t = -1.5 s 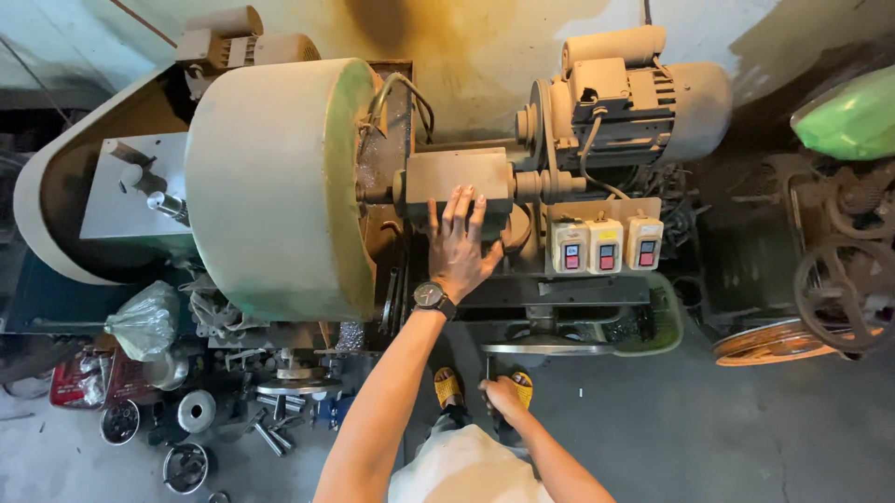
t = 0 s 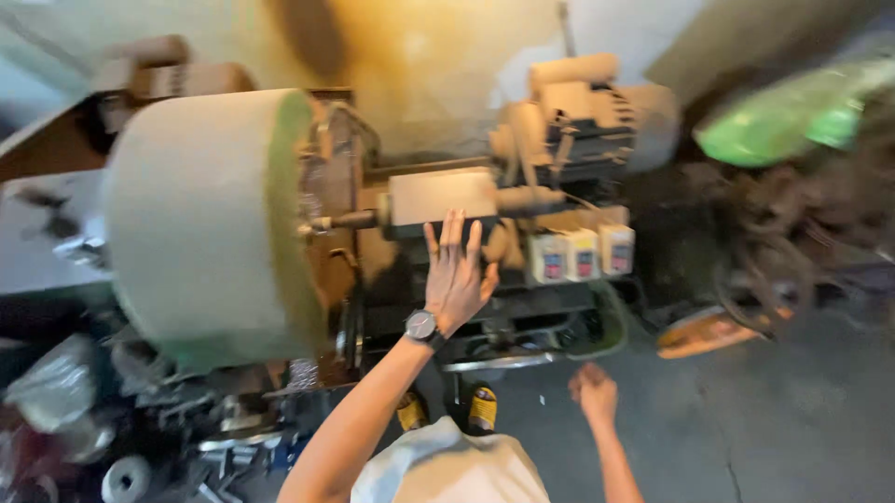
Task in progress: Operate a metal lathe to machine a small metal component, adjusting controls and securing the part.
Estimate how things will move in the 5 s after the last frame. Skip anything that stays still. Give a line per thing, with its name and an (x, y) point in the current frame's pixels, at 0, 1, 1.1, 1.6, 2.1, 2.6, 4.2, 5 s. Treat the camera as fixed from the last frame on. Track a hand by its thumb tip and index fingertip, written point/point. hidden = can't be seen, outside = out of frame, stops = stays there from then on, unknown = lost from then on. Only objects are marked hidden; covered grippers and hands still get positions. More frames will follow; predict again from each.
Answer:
grey-green rounded chuck guard: (213, 231) (213, 231) (213, 231) (213, 231) (213, 231) (213, 231) (167, 82) (209, 119)
metal handwheel with crank handle: (501, 358) (501, 358) (501, 358) (497, 382) (502, 381) (470, 361) (472, 371) (472, 371)
small shiny metal cylinder: (77, 251) hidden hidden hidden hidden hidden hidden (57, 281)
sliding spindle carriage with motor and switches: (442, 200) (428, 200) (428, 200) (402, 239) (425, 232) (442, 210) (450, 219) (450, 219)
left hand: (499, 269)/(477, 219) (524, 325)/(513, 285) (475, 348)/(465, 319) (449, 379)/(444, 356) (473, 390)/(473, 368) (435, 384)/(435, 359) (29, 40)/outside (87, 287)/(63, 284)
right hand: (584, 373)/(581, 370) (605, 311)/(620, 293) (588, 360)/(588, 354) (430, 399)/(430, 405) (522, 388)/(524, 389) (498, 405)/(492, 402) (298, 389)/(298, 382) (285, 348)/(286, 335)

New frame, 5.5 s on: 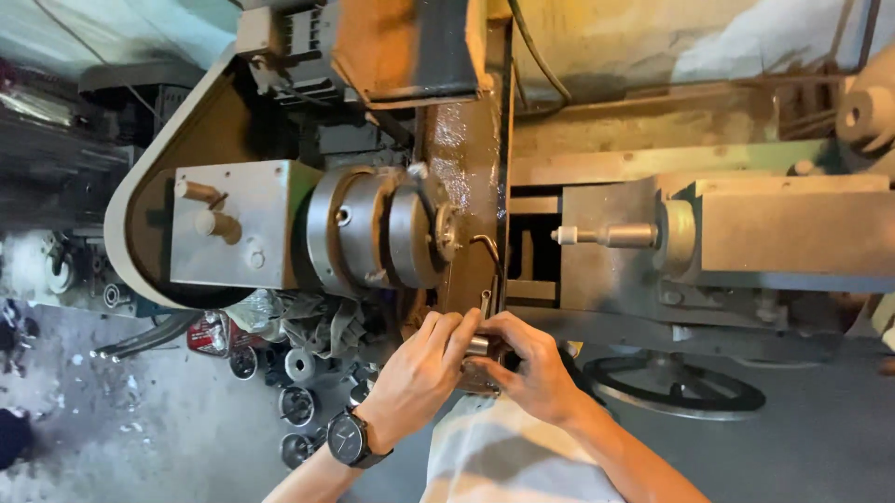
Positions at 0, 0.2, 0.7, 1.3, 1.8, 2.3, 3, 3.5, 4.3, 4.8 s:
grey-green rounded chuck guard: (408, 45) (408, 45) (408, 45) (408, 45) (408, 45) (408, 45) (408, 45) (408, 45) outside outside
small shiny metal cylinder: (478, 345) (488, 317) (460, 231) (456, 231) (459, 231) (458, 235) (472, 230) (416, 311) (222, 281) (222, 281)
left hand: (455, 366)/(469, 310) (387, 275)/(374, 236) (332, 216)/(329, 193) (332, 215)/(330, 194) (332, 218)/(326, 197) (317, 234)/(306, 217) (316, 242)/(300, 225) (314, 252)/(298, 235) (305, 22)/outside outside
right hand: (477, 361)/(479, 330) (487, 326)/(484, 304) (460, 244)/(467, 222) (458, 242)/(459, 216) (456, 242)/(462, 221) (454, 242)/(456, 229) (474, 223)/(469, 219) (431, 303)/(413, 300) (451, 363)/(445, 341) outside/(668, 497)

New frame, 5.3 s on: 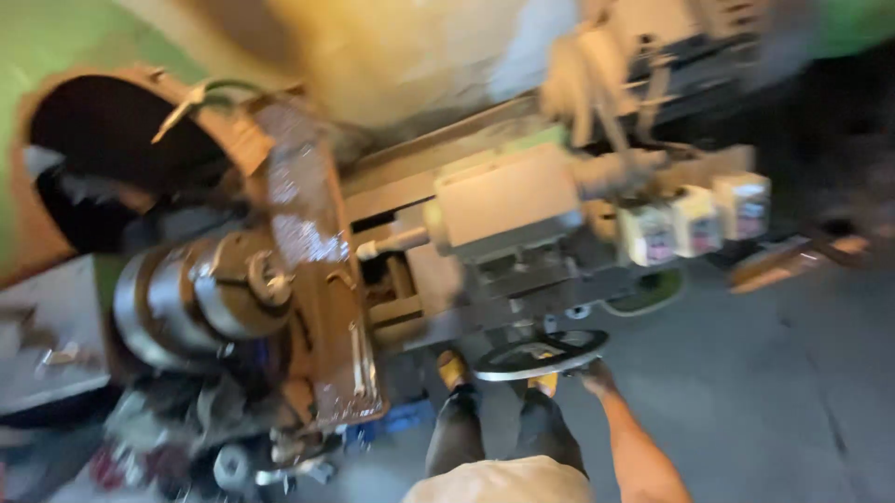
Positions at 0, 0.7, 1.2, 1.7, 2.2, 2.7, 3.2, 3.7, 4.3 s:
grey-green rounded chuck guard: (150, 112) (181, 296) (218, 303) stops
metal handwheel with crank handle: (543, 355) (567, 334) (586, 349) (591, 346) (585, 324) stops
sliding spindle carriage with motor and switches: (506, 200) (518, 185) (502, 206) (470, 210) (441, 189) (441, 189) (441, 189) (441, 189) (434, 186)
right hand: (570, 359)/(579, 343) (553, 394)/(547, 394) (647, 365)/(645, 367) (569, 365)/(578, 356) (668, 302)/(684, 280) (649, 215)/(697, 164) (683, 181)/(688, 164) (681, 262)/(682, 260) (635, 325)/(634, 324)

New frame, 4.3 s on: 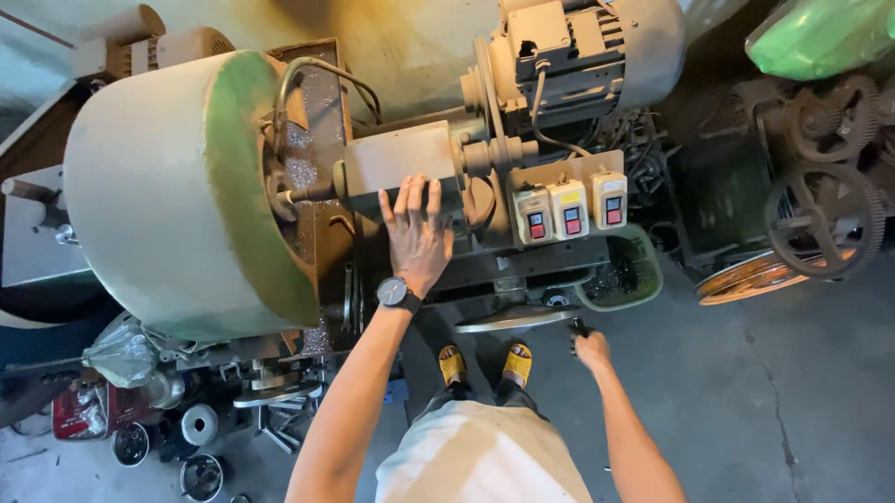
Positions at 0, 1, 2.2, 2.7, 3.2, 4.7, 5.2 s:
right hand: (572, 332)/(573, 332) (524, 348)/(527, 352) (478, 353)/(481, 357) (577, 336)/(582, 343) (467, 354)/(472, 367) (463, 355)/(467, 365) (572, 339)/(575, 345)

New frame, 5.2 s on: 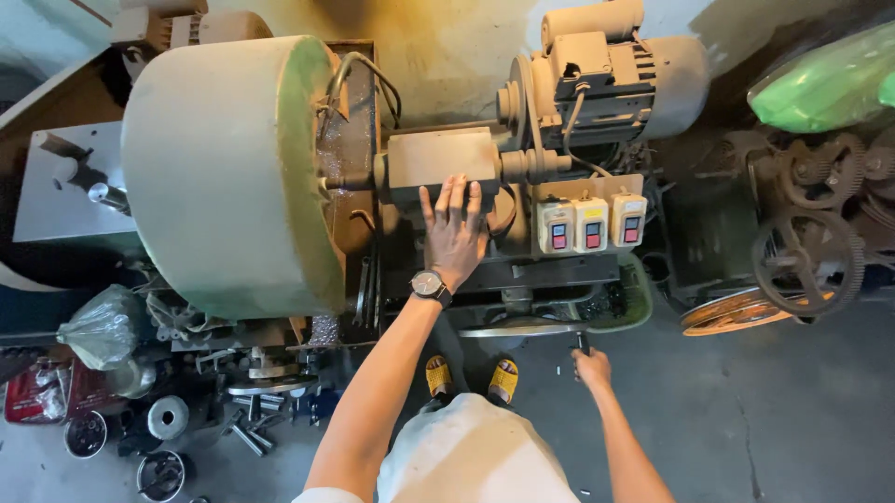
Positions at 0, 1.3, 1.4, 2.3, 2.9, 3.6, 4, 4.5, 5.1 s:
right hand: (572, 351)/(575, 357) (573, 353)/(576, 361) (577, 351)/(579, 358) (494, 365)/(496, 370) (579, 355)/(586, 362) (483, 364)/(484, 370) (577, 352)/(579, 361) (521, 364)/(523, 370) (524, 361)/(526, 366)

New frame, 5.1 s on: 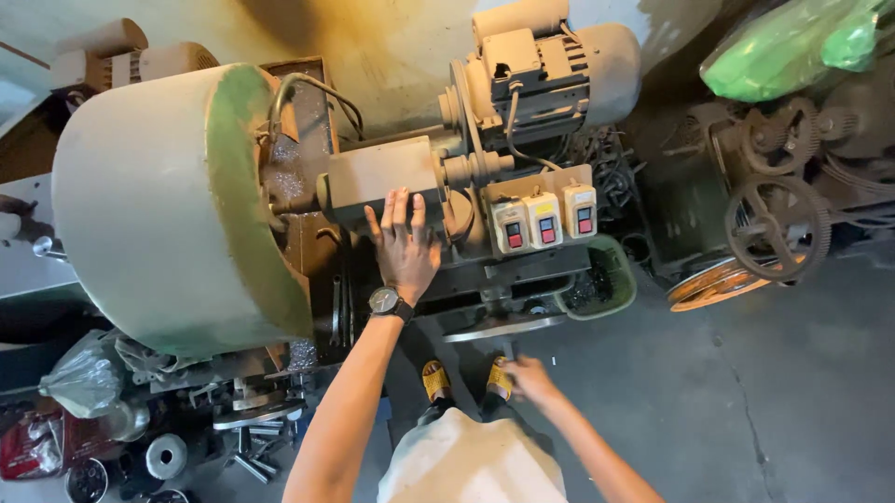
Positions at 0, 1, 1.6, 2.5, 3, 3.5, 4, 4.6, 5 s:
sliding spindle carriage with motor and switches: (382, 177) (382, 181) (408, 176) (387, 175) (399, 169) (388, 175) (385, 173) (398, 175) (388, 178)
right hand: (502, 364)/(505, 368) (452, 369)/(456, 378) (568, 347)/(569, 353) (467, 366)/(472, 372) (563, 343)/(565, 349) (468, 364)/(471, 371) (519, 355)/(523, 362) (537, 356)/(543, 362) (456, 369)/(460, 380)

